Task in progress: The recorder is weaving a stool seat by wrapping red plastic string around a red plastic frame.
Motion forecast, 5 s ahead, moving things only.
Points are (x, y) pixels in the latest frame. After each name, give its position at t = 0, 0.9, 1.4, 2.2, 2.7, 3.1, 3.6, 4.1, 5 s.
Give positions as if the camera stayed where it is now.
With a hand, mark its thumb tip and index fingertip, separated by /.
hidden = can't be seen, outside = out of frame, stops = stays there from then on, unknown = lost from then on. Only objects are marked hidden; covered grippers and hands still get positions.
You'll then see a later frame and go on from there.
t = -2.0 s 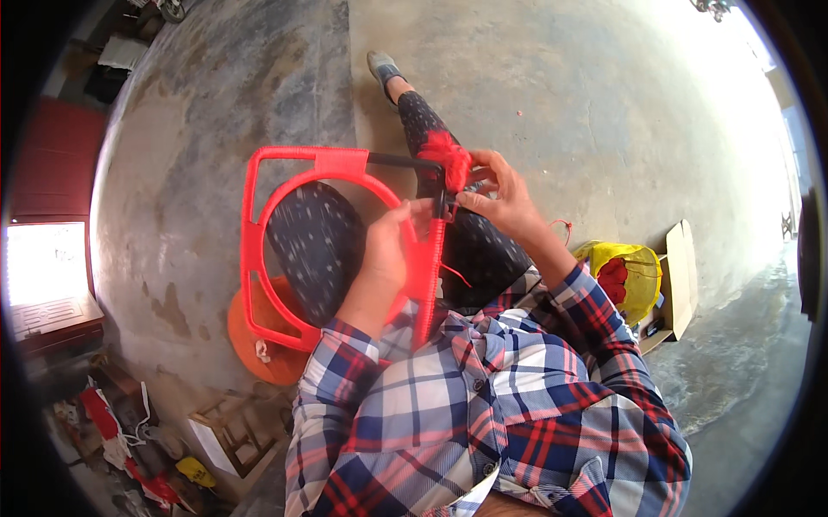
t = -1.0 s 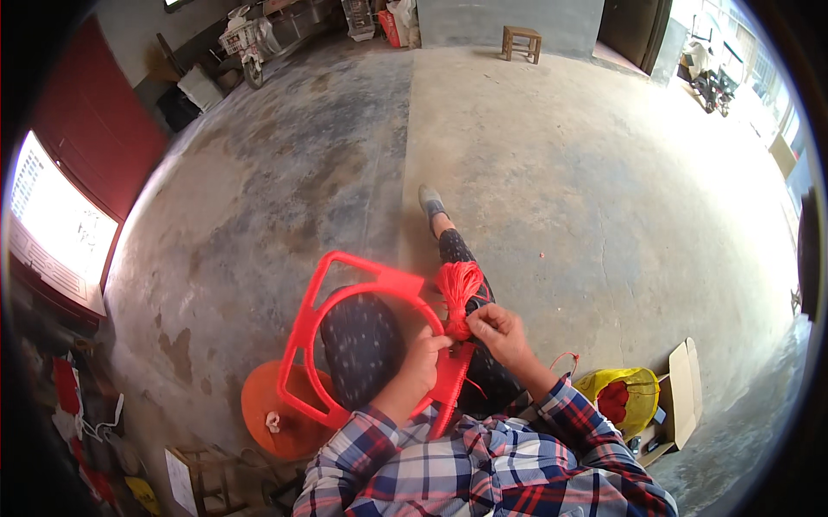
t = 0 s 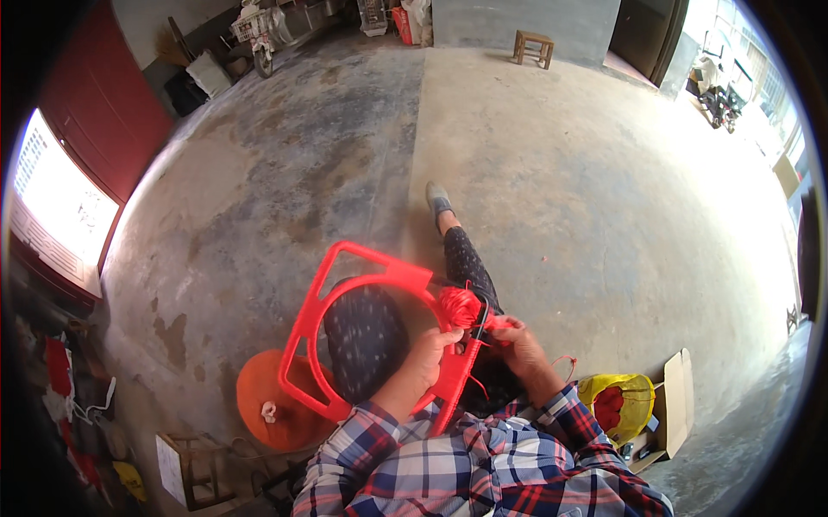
red stool seat frame: (380, 336) (391, 339) (383, 340) (397, 334) (389, 339) (378, 344) (382, 341) (387, 341) (380, 340)
bundle of red plastic string: (466, 310) (508, 353) (580, 356) (486, 311) (561, 367) (573, 406) (524, 341) (460, 311) (613, 346)
left hand: (459, 329)/(464, 327) (468, 338)/(465, 335) (460, 331)/(462, 329) (450, 318)/(460, 314) (460, 330)/(471, 333) (448, 320)/(452, 321) (460, 331)/(460, 331) (429, 314)/(453, 307) (455, 329)/(461, 328)
right hand: (495, 329)/(489, 324) (489, 349)/(493, 344) (580, 332)/(580, 331) (476, 325)/(471, 299) (567, 351)/(553, 342) (571, 382)/(570, 393) (541, 318)/(535, 300) (515, 283)/(506, 291) (635, 329)/(621, 312)

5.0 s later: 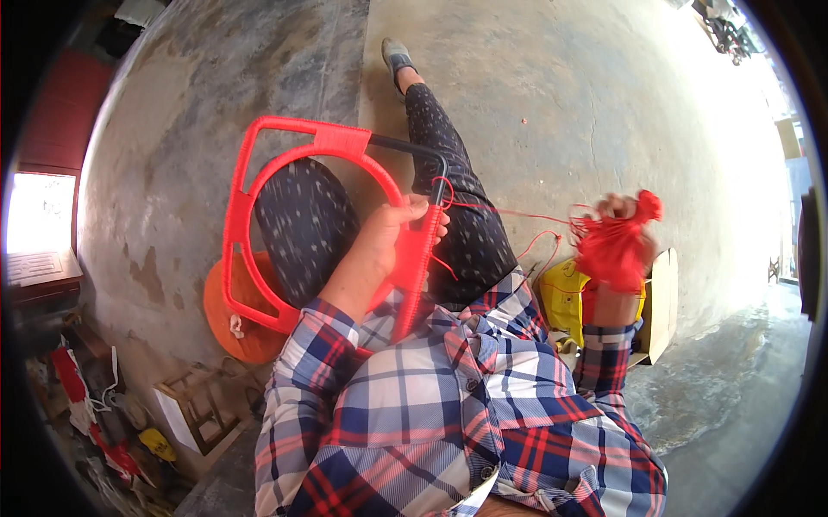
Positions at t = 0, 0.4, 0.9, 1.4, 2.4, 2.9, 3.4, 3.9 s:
bundle of red plastic string: (618, 240) (500, 236) (647, 227) (460, 205) (481, 183) (525, 253) (550, 302) (550, 242)
left hand: (423, 203)/(430, 201) (434, 216)/(432, 197) (421, 202)/(434, 203) (426, 192)/(443, 190) (396, 191)/(405, 180) (429, 199)/(450, 206) (419, 178)/(430, 195) (417, 196)/(428, 196)
right hand: (646, 226)/(630, 199) (479, 227)/(486, 219) (670, 211)/(664, 211) (464, 217)/(461, 164) (500, 168)/(509, 158) (516, 242)/(521, 223) (542, 282)/(539, 281) (565, 217)/(557, 207)

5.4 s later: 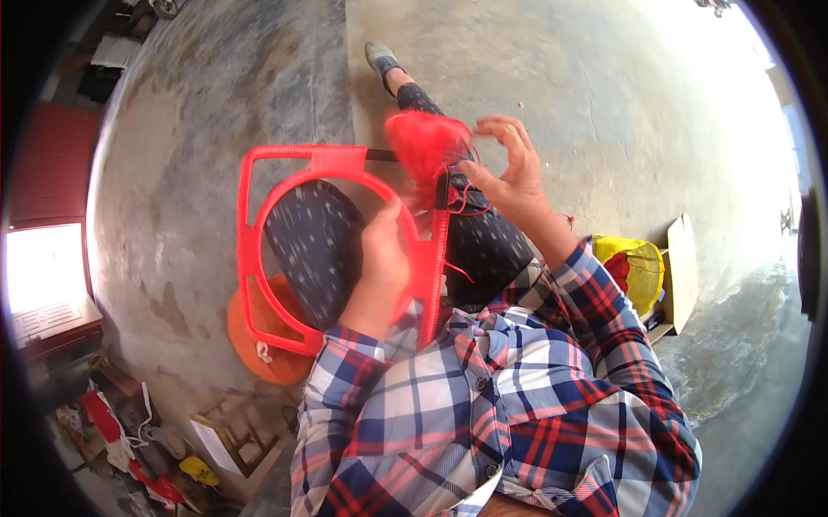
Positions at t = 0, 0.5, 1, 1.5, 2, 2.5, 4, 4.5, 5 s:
bundle of red plastic string: (424, 149) (507, 191) (528, 202) (570, 232) (528, 211) (530, 222) (490, 181) (616, 217) (519, 237)
left hand: (391, 198)/(419, 186) (410, 201)/(431, 206) (432, 210)/(436, 203) (434, 212)/(428, 205) (428, 202)/(429, 208) (420, 209)/(429, 206) (414, 202)/(421, 195) (419, 193)/(443, 198) (408, 197)/(428, 187)
right hand: (463, 166)/(479, 133) (542, 192)/(530, 178) (517, 191)/(513, 157) (563, 231)/(565, 213) (515, 204)/(517, 199) (527, 210)/(516, 192) (506, 163)/(508, 150) (631, 186)/(629, 193) (497, 235)/(503, 229)

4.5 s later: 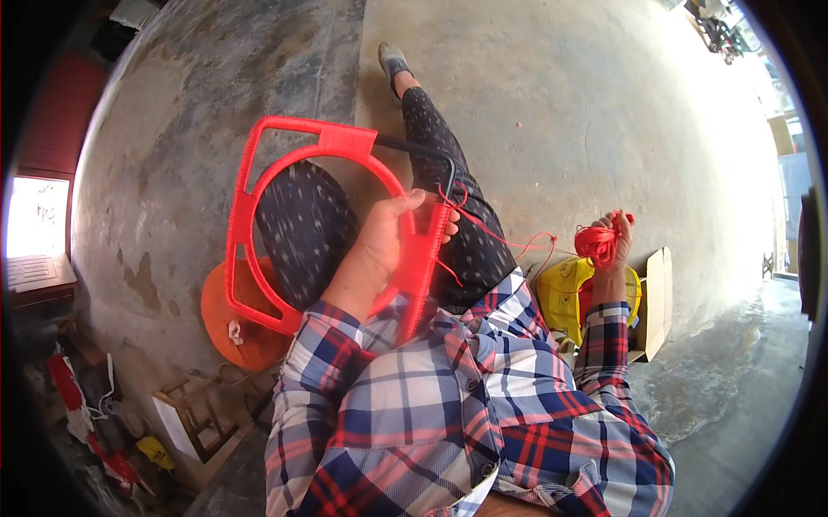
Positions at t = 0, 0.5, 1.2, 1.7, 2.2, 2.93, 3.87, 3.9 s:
red stool seat frame: (336, 226) (331, 232) (332, 232) (339, 230) (344, 233) (343, 228) (454, 112) (461, 110)
bundle of red plastic string: (602, 239) (509, 245) (504, 235) (478, 232) (473, 234) (466, 251) (554, 249) (555, 249)
left hand: (419, 190)/(441, 198) (408, 192)/(427, 186) (406, 193)/(430, 195) (404, 194)/(426, 196) (419, 194)/(430, 215) (421, 186)/(419, 216) (517, 167)/(506, 169) (519, 165)/(508, 166)
right hand: (619, 211)/(616, 217) (488, 241)/(495, 236) (499, 208)/(502, 212) (463, 211)/(468, 215) (461, 222)/(460, 224) (450, 238)/(448, 235) (576, 220)/(563, 222) (577, 221)/(563, 224)

